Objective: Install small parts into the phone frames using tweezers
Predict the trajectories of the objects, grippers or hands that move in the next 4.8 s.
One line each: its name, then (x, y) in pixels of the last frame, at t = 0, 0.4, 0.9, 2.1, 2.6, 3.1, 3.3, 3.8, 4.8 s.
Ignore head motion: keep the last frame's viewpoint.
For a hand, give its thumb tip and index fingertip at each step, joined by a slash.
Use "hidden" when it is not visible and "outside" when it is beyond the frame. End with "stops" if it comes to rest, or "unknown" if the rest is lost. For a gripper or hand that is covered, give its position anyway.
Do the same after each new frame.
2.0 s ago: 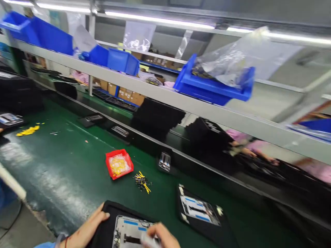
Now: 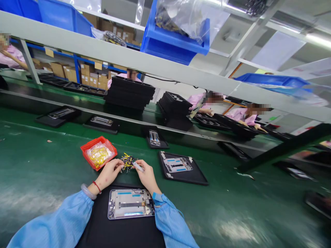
silver tweezers: (138, 166) (137, 168) (135, 173) (112, 142) (108, 148) (108, 149) (111, 148) (158, 179) (137, 178)
phone frame with blue strips: (131, 204) (131, 204) (131, 204) (131, 204) (131, 204) (131, 204) (131, 204) (131, 204) (120, 201)
left hand: (123, 165)/(124, 167) (124, 165)/(124, 168) (124, 164)/(124, 167) (93, 147)/(95, 148) (98, 150)/(101, 149) (98, 150)/(101, 151) (94, 149)/(98, 150) (95, 148)/(98, 149) (122, 204)/(121, 191)
right hand: (135, 166)/(133, 166) (133, 169)/(130, 167) (131, 169)/(129, 171) (106, 146)/(103, 142) (107, 151)/(103, 150) (107, 152)/(102, 151) (111, 152)/(107, 151) (154, 178)/(152, 178) (135, 176)/(133, 173)

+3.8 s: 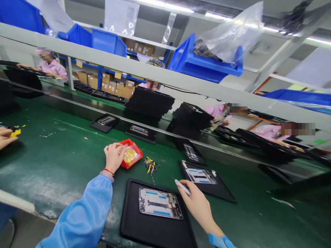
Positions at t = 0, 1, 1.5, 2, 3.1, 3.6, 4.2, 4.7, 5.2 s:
silver tweezers: (183, 187) (160, 182) (159, 183) (160, 183) (159, 194) (182, 200) (174, 199) (175, 201) (174, 206)
phone frame with blue strips: (160, 204) (147, 201) (145, 214) (143, 220) (147, 222) stops
small thin black flex strip: hidden hidden hidden (151, 205) (153, 186) (154, 205) stops
left hand: (123, 149)/(125, 150) (148, 205)/(146, 192) (144, 198)/(146, 200) (146, 204)/(148, 207) (145, 181)/(148, 186) (151, 203)/(150, 210) (153, 199)/(150, 209) (150, 203)/(150, 209) (150, 203)/(150, 212)
right hand: (178, 185)/(176, 185) (159, 180)/(156, 178) (158, 182)/(155, 180) (158, 181)/(155, 179) (152, 191)/(152, 186) (181, 184)/(172, 204) (164, 199)/(169, 200) (164, 200)/(170, 203) (161, 205)/(168, 208)

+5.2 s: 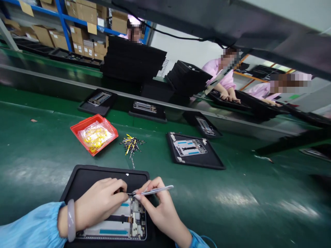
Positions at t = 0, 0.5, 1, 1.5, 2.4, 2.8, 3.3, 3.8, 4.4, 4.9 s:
silver tweezers: (154, 191) (152, 197) (165, 188) (152, 189) (149, 195) (152, 199) (151, 194) stops
left hand: (123, 194)/(125, 201) (124, 198)/(127, 202) (117, 197)/(129, 201) (119, 190)/(120, 201) (119, 189)/(119, 201) (113, 198)/(120, 204) (109, 214)/(117, 211) (114, 208)/(121, 208) (111, 195)/(123, 202) (109, 197)/(124, 202)
right hand: (138, 193)/(146, 194) (137, 197)/(143, 199) (150, 185)/(156, 185) (136, 193)/(140, 191) (132, 197)/(134, 196) (133, 198)/(130, 201) (132, 197)/(133, 198) (133, 197)/(132, 197) (134, 198)/(134, 198) (134, 197)/(135, 197)

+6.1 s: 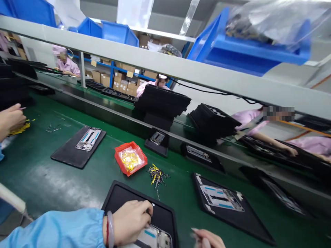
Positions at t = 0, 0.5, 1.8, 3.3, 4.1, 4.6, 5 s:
silver tweezers: hidden hidden outside hidden (178, 234) (181, 231) (175, 233)
small thin black flex strip: hidden hidden hidden (147, 234) (149, 223) stops
left hand: (144, 224)/(146, 226) (136, 215)/(145, 224) (137, 214)/(145, 222) (135, 236)/(137, 243) (141, 235)/(141, 239) (142, 232)/(141, 237) (143, 231)/(141, 239)

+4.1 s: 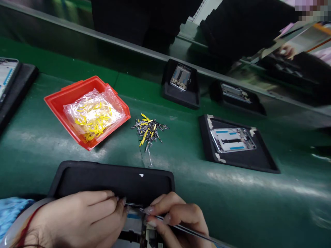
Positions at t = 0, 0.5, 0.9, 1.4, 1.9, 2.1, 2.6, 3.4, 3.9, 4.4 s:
silver tweezers: (181, 228) (186, 221) (175, 229) (173, 231) (174, 236) (176, 233) (158, 232) (176, 229) (171, 239) (171, 242)
left hand: (121, 224)/(124, 218) (122, 224)/(124, 218) (122, 226)/(123, 221) (114, 229)/(122, 224) (118, 231)/(125, 219) (117, 230)/(125, 219) (119, 229)/(124, 223) (120, 235)/(122, 228) (122, 236)/(123, 225) (122, 238)/(124, 227)
right hand: (152, 217)/(164, 224) (153, 216)/(165, 219) (147, 220)/(151, 227) (151, 221)/(160, 227) (152, 220)/(157, 229) (150, 219)/(159, 222) (148, 223)/(141, 222) (147, 220)/(144, 217) (148, 223)/(149, 221) (149, 228)/(145, 227)

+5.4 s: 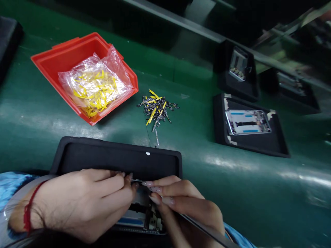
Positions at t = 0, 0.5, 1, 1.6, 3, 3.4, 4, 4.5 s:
silver tweezers: (189, 219) (221, 213) (205, 223) (200, 228) (203, 237) (240, 228) (272, 236) (237, 222)
phone frame with blue strips: (132, 212) (132, 212) (132, 212) (132, 212) (132, 212) (132, 212) (125, 200) (126, 210)
small thin black flex strip: (137, 181) (144, 182) (141, 181) (141, 181) (143, 183) (147, 184) hidden hidden
right hand: (161, 201)/(165, 206) (173, 191)/(192, 200) (161, 198)/(182, 207) (162, 203)/(174, 206) (159, 210)/(157, 209) (185, 197)/(209, 206) (234, 206)/(227, 197) (224, 222)/(199, 204)

